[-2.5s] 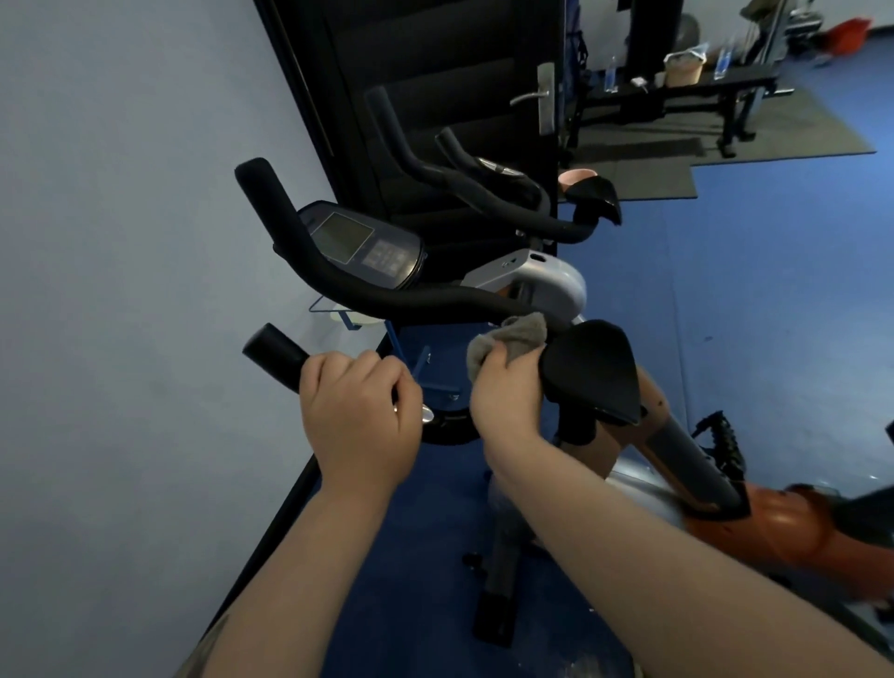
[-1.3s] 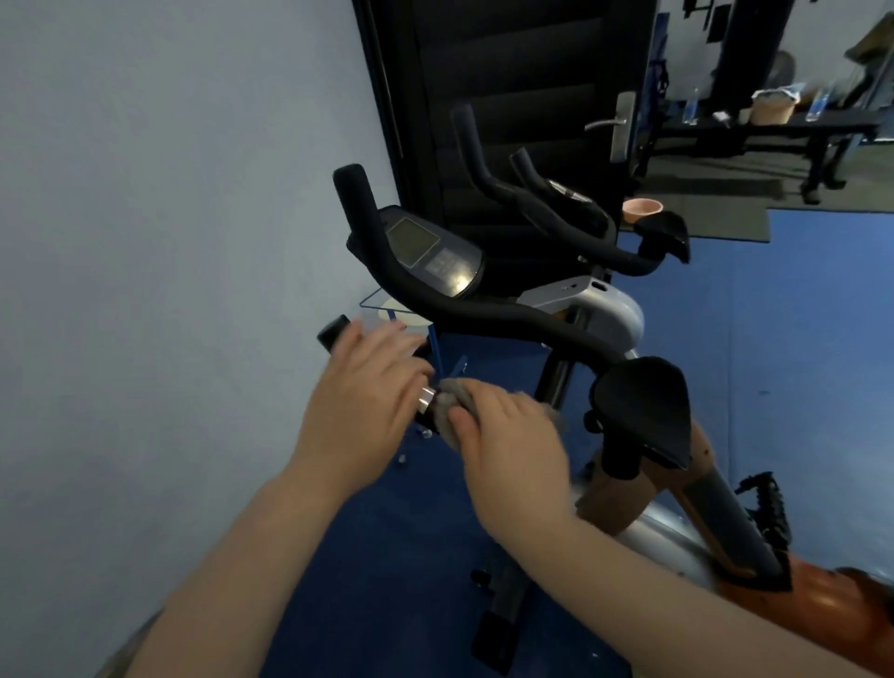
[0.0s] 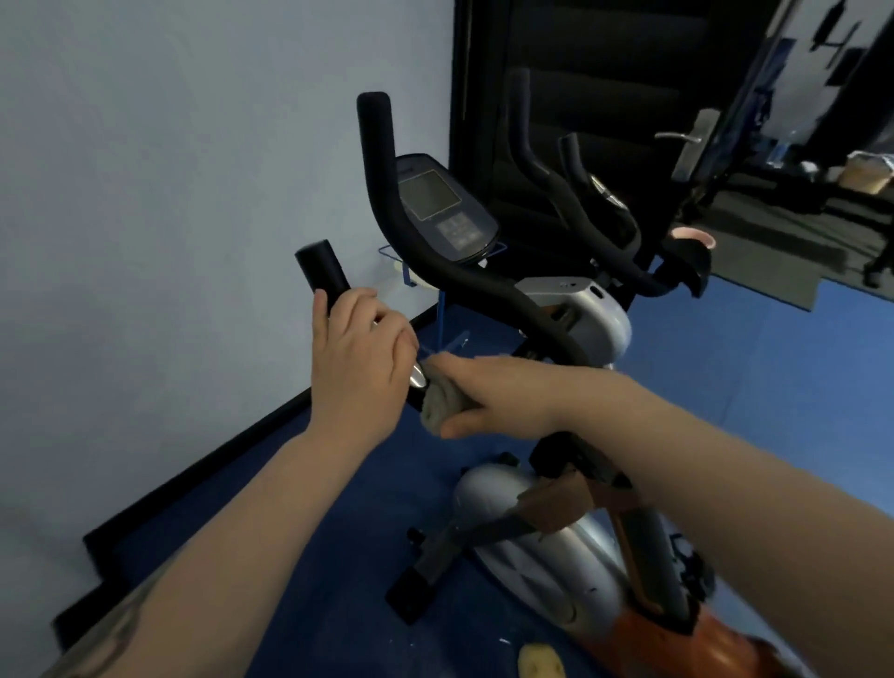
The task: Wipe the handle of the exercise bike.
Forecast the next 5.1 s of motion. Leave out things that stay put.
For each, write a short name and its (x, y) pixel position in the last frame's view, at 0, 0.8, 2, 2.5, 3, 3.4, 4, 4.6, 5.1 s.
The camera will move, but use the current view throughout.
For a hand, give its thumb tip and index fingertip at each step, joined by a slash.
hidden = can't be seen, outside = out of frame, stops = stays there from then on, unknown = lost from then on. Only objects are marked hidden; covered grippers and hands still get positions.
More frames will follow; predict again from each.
grey cleaning cloth: (440, 396) (485, 399) (463, 416) (480, 396) (471, 399) (474, 398) (501, 251) (433, 266) (460, 277)
left hand: (395, 327)/(405, 352) (407, 342)/(421, 330) (396, 346)/(423, 337) (400, 344)/(420, 338) (396, 346)/(417, 335) (397, 348)/(418, 336) (399, 325)/(415, 316) (407, 306)/(416, 322) (407, 304)/(417, 321)
right hand: (440, 436)/(427, 384) (468, 380)/(467, 397) (441, 418)/(449, 401) (478, 413)/(462, 392) (467, 418)/(459, 393) (468, 422)/(460, 397) (497, 196)/(486, 221) (421, 269)/(423, 236) (463, 283)/(452, 246)

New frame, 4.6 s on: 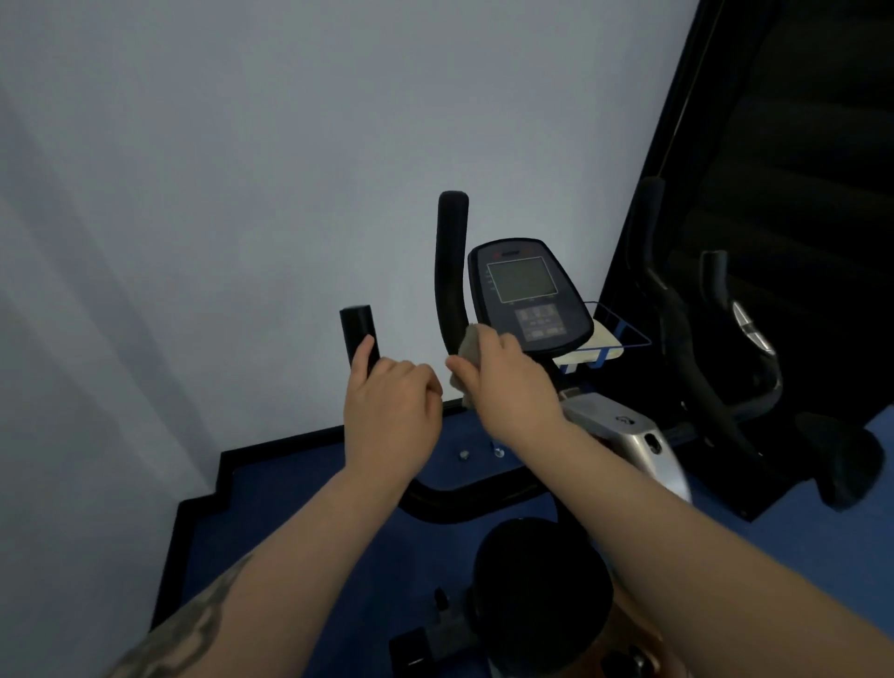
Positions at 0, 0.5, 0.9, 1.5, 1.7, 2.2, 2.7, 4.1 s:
grey cleaning cloth: (468, 352) (491, 371) (500, 374) (496, 371) (502, 341) (465, 338) (491, 362) (551, 440)
left hand: (422, 383)/(429, 400) (424, 381)/(432, 399) (422, 382)/(432, 399) (422, 385)/(431, 402) (424, 386)/(431, 403) (423, 386)/(428, 406) (425, 387)/(430, 406) (478, 441)/(497, 444)
right hand: (449, 354)/(473, 322) (488, 379)/(497, 339) (500, 369)/(503, 344) (498, 397)/(507, 362) (501, 344)/(511, 331) (458, 361)/(463, 301) (510, 388)/(497, 340) (562, 448)/(545, 400)

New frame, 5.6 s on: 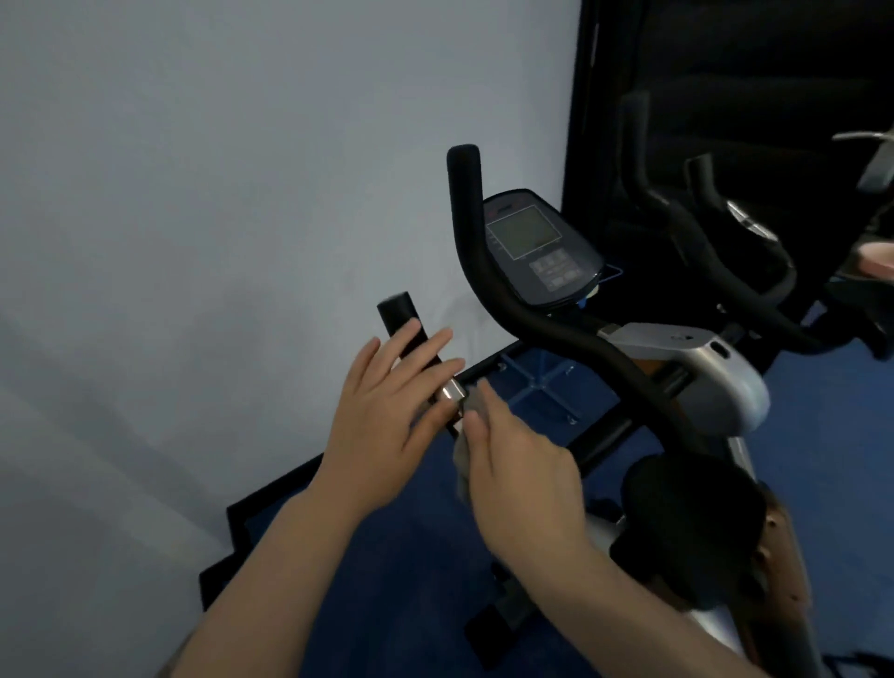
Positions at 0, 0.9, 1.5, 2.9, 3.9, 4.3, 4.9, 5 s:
grey cleaning cloth: (468, 426) (469, 419) (405, 375) (576, 472) (580, 342) (589, 353) (617, 372) (608, 363)
left hand: (446, 392)/(457, 359) (438, 390)/(463, 365) (373, 362)/(410, 290) (477, 387)/(489, 357) (559, 361)/(579, 358) (563, 370)/(575, 371) stops
right hand: (465, 407)/(468, 359) (465, 433)/(482, 396) (415, 346)/(429, 344) (565, 448)/(562, 457) (582, 351)/(584, 296) (600, 353)/(584, 313) (625, 379)/(610, 327) (614, 365)/(600, 325)

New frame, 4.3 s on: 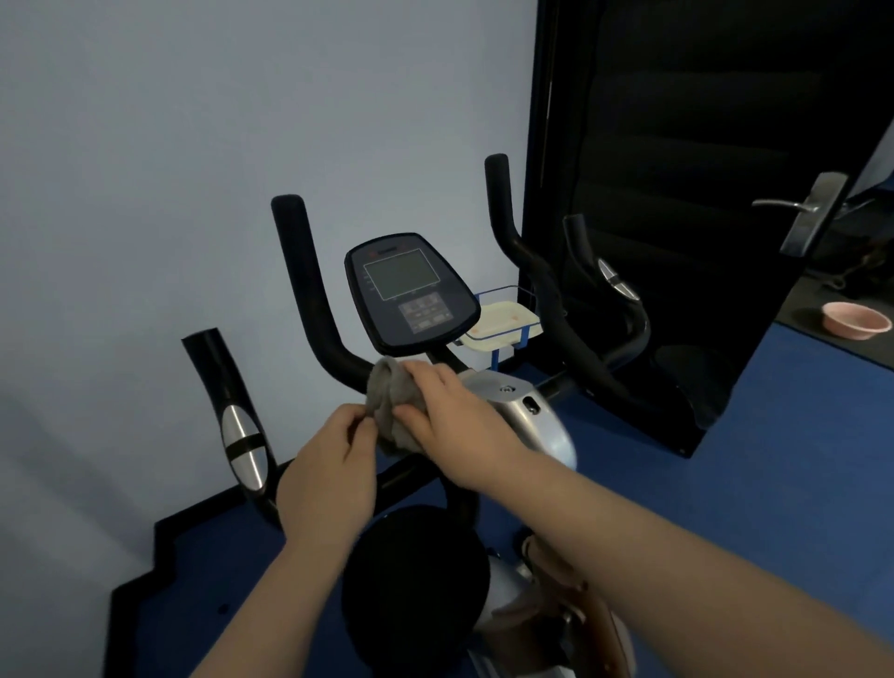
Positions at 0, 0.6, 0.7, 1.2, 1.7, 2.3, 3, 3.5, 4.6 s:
grey cleaning cloth: (393, 400) (409, 421) (404, 411) (436, 390) (434, 383) (414, 388) (433, 394) (429, 393) (431, 383)
right hand: (398, 401)/(399, 360) (413, 428)/(412, 376) (405, 414)/(406, 373) (443, 400)/(435, 387) (437, 409)/(434, 346) (423, 409)/(400, 375) (438, 403)/(417, 382) (433, 405)/(419, 375) (436, 384)/(427, 374)

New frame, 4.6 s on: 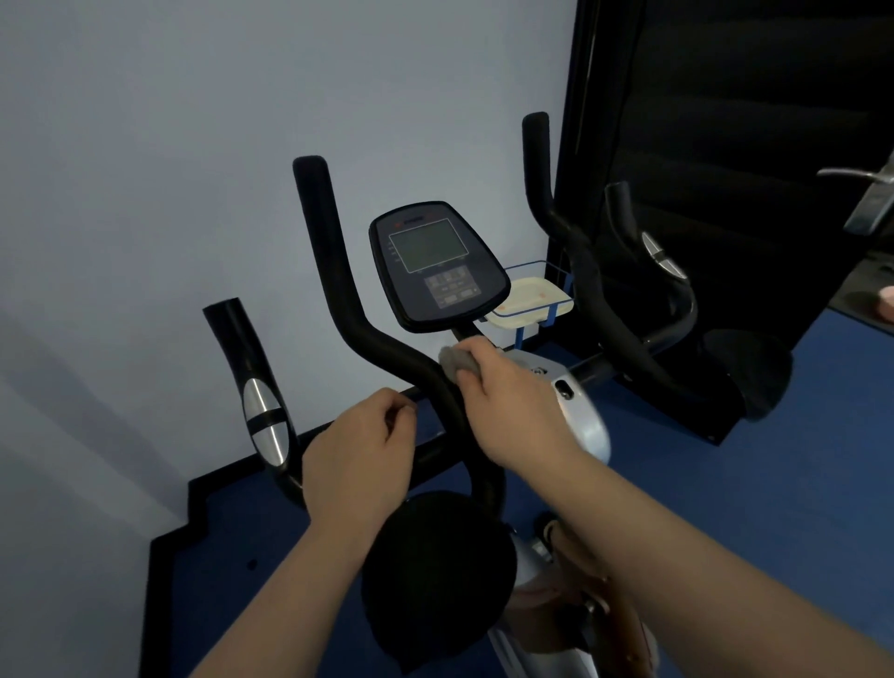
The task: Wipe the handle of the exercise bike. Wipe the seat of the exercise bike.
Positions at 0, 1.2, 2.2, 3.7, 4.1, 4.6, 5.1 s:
grey cleaning cloth: (458, 362) (457, 361) (484, 396) (451, 405) (438, 431) (249, 638) outside
left hand: (402, 399)/(415, 406) (399, 400)/(415, 412) (397, 401)/(413, 412) (391, 405)/(410, 408) (380, 487)/(422, 480) outside/(222, 583) outside
right hand: (463, 364)/(453, 352) (465, 370)/(451, 349) (487, 381)/(473, 383) (451, 408)/(438, 383) (403, 454)/(396, 448) (225, 665)/(253, 604) outside

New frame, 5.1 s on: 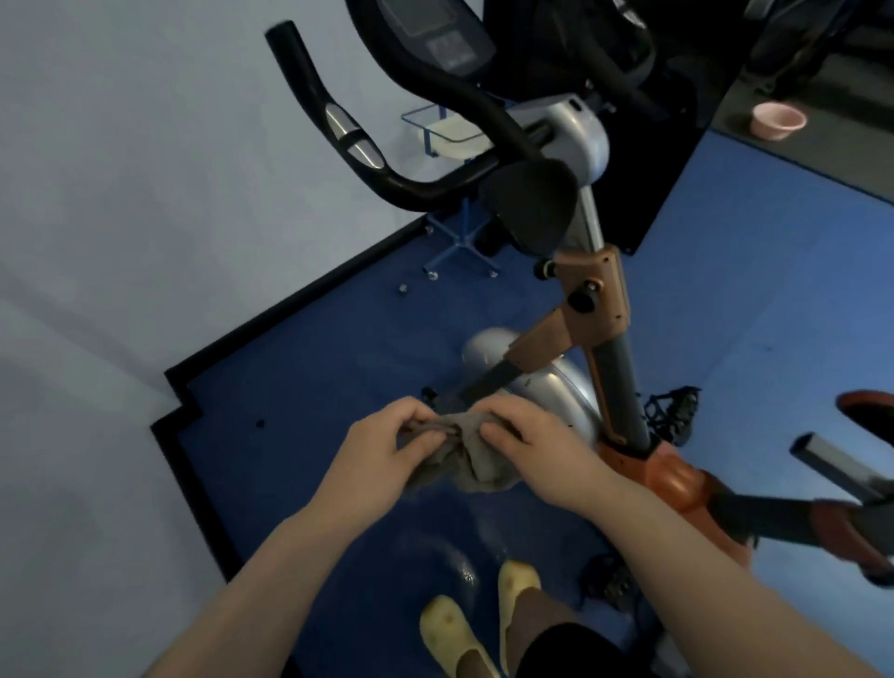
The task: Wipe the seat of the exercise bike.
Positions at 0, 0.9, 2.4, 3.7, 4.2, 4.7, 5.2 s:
grey cleaning cloth: (464, 450) outside outside outside outside (850, 109) (777, 45)
left hand: (441, 431)/(444, 434) outside outside outside outside (788, 146)/(771, 132) (704, 75)/(690, 61)
right hand: (478, 425)/(461, 425) outside outside outside outside (841, 54)/(837, 68) (765, 13)/(781, 4)

